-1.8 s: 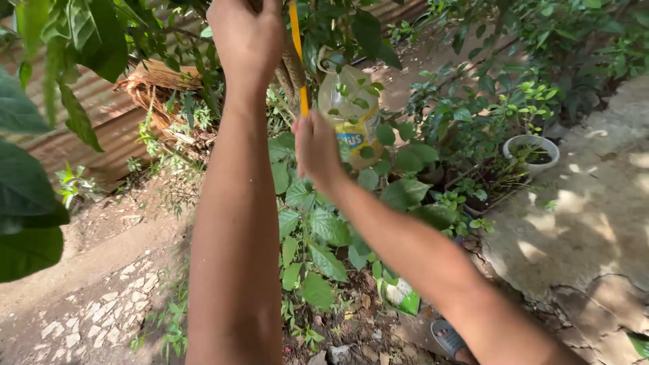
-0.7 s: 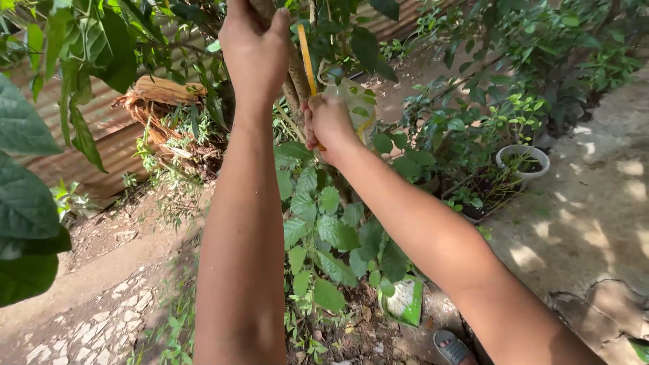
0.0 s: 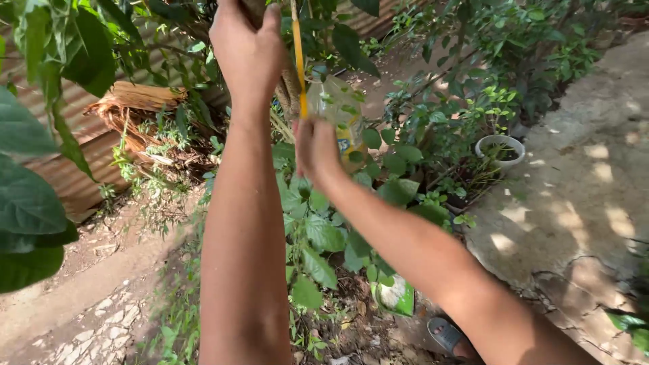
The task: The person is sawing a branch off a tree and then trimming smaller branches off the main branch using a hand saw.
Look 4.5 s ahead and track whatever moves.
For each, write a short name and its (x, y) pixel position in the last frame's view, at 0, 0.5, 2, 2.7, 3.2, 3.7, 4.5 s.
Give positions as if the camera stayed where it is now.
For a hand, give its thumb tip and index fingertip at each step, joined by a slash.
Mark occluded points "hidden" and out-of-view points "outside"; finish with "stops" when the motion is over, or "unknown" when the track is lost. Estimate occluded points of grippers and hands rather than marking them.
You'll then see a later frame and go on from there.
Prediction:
yellow hand saw blade: (301, 81) (297, 106) (298, 105) (306, 61) (295, 103) (302, 141) (289, 65)
long forked leafy branch: (256, 10) outside (282, 54) (279, 40) (274, 59) (277, 59) (264, 40)
left hand: (270, 3)/outside (266, 4)/outside outside outside (250, 8)/(240, 24) outside/(251, 13) (257, 12)/(248, 5)
right hand: (304, 117)/(294, 136) (302, 144)/(294, 157) (298, 132)/(287, 145) (316, 102)/(307, 115) (300, 126)/(294, 141) (310, 183)/(305, 197) (295, 111)/(286, 124)

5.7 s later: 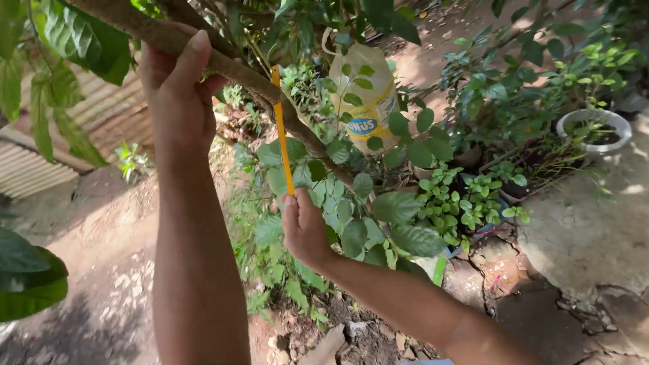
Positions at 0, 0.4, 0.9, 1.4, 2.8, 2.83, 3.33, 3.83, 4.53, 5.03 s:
yellow hand saw blade: (283, 142) (306, 131) (383, 98) (315, 74) outside outside (271, 40) (301, 51) (299, 69) (289, 67)
long forked leafy branch: (142, 25) (124, 2) (142, 52) (107, 105) (228, 175) (229, 176) (243, 185) (262, 173) (259, 177) (260, 198)
left hand: (206, 42)/(196, 37) (205, 26)/(196, 20) (162, 20)/(188, 48) (149, 78)/(174, 97) (228, 139)/(234, 152) (229, 139)/(234, 152) (234, 134)/(235, 142) (264, 94)/(237, 104) (269, 102)/(259, 112) (268, 108)/(255, 118)
right hand: (288, 199)/(281, 206) (328, 191)/(322, 205) (426, 153)/(420, 162) (386, 107)/(381, 114) outside outside (338, 99)/(333, 95) (358, 101)/(355, 100) (369, 84)/(364, 92) (335, 94)/(340, 94)

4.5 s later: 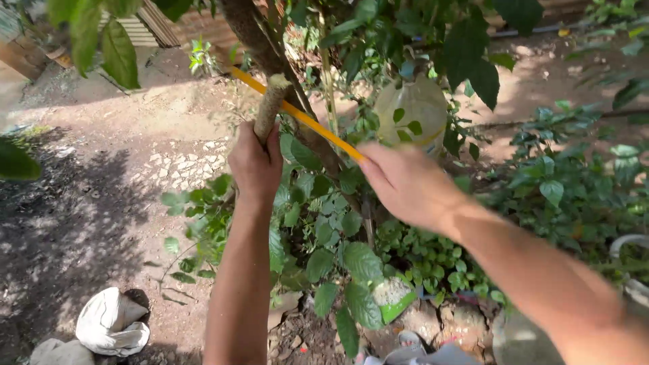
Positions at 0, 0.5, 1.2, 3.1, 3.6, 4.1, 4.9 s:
yellow hand saw blade: (304, 119) (288, 120) (259, 160) hidden hidden outside outside
long forked leafy branch: (231, 193) (222, 214) (210, 264) hidden hidden outside outside
left hand: (274, 125)/(261, 131) (270, 132)/(254, 136) (177, 177)/(161, 181) unknown
right hand: (363, 166)/(360, 165) (321, 164)/(328, 164) (304, 201)/(308, 198) unknown

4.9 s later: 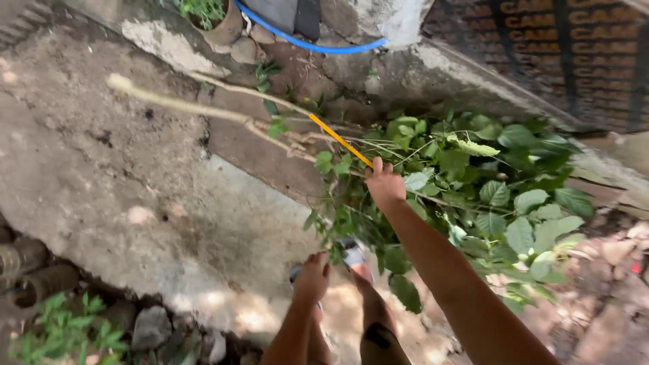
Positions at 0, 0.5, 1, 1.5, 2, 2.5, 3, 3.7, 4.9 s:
yellow hand saw blade: (343, 142) (355, 160) (282, 181) (139, 222) outside outside outside outside outside
left hand: (329, 265)/(326, 255) (304, 249)/(302, 251) (234, 279)/(282, 261) outside outside outside outside outside outside
right hand: (369, 183)/(375, 176) (367, 202)/(368, 185) (287, 265)/(296, 253) (180, 279)/(176, 273) outside outside outside outside outside

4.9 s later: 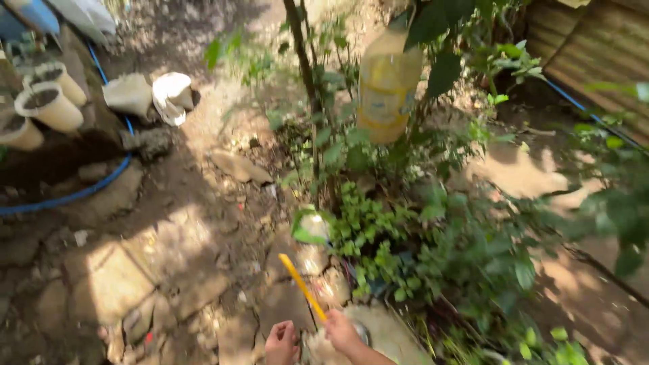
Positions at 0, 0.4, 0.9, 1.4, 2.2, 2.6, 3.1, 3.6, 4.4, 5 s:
yellow hand saw blade: (304, 289) (355, 213) (359, 207) (343, 222) (390, 232) outside outside outside outside outside
left hand: (292, 319)/(292, 319) (311, 215)/(310, 212) (313, 189)/(312, 181) (305, 205)/(309, 202) (358, 214)/(361, 216) outside unknown
right hand: (324, 319)/(325, 319) (363, 240)/(361, 236) (348, 237)/(348, 236) (334, 248)/(335, 248) (364, 259)/(363, 262) outside outside outside outside outside

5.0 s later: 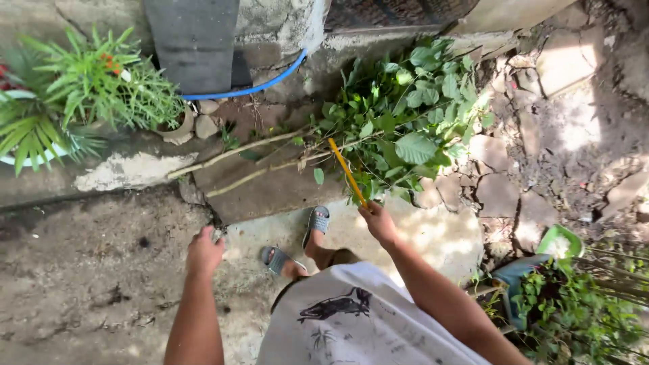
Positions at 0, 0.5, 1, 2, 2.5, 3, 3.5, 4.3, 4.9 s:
yellow hand saw blade: (348, 174) (314, 188) (332, 137) (371, 156) (449, 174) (607, 197) outside outside hidden
long forked leafy branch: (330, 152) (330, 152) (332, 156) (332, 172) (424, 183) (553, 207) outside outside outside
slender leafy branch: (309, 130) (309, 130) (309, 130) (320, 133) (407, 139) (515, 146) outside outside outside
left hand: (223, 238)/(210, 225) (262, 183)/(261, 174) (284, 156)/(283, 144) (283, 159)/(278, 152) unknown
right hand: (360, 205)/(359, 205) (329, 200)/(330, 198) (319, 157)/(323, 149) (335, 168)/(352, 165) (406, 187)/(417, 183) (555, 209)/(568, 206) outside outside outside

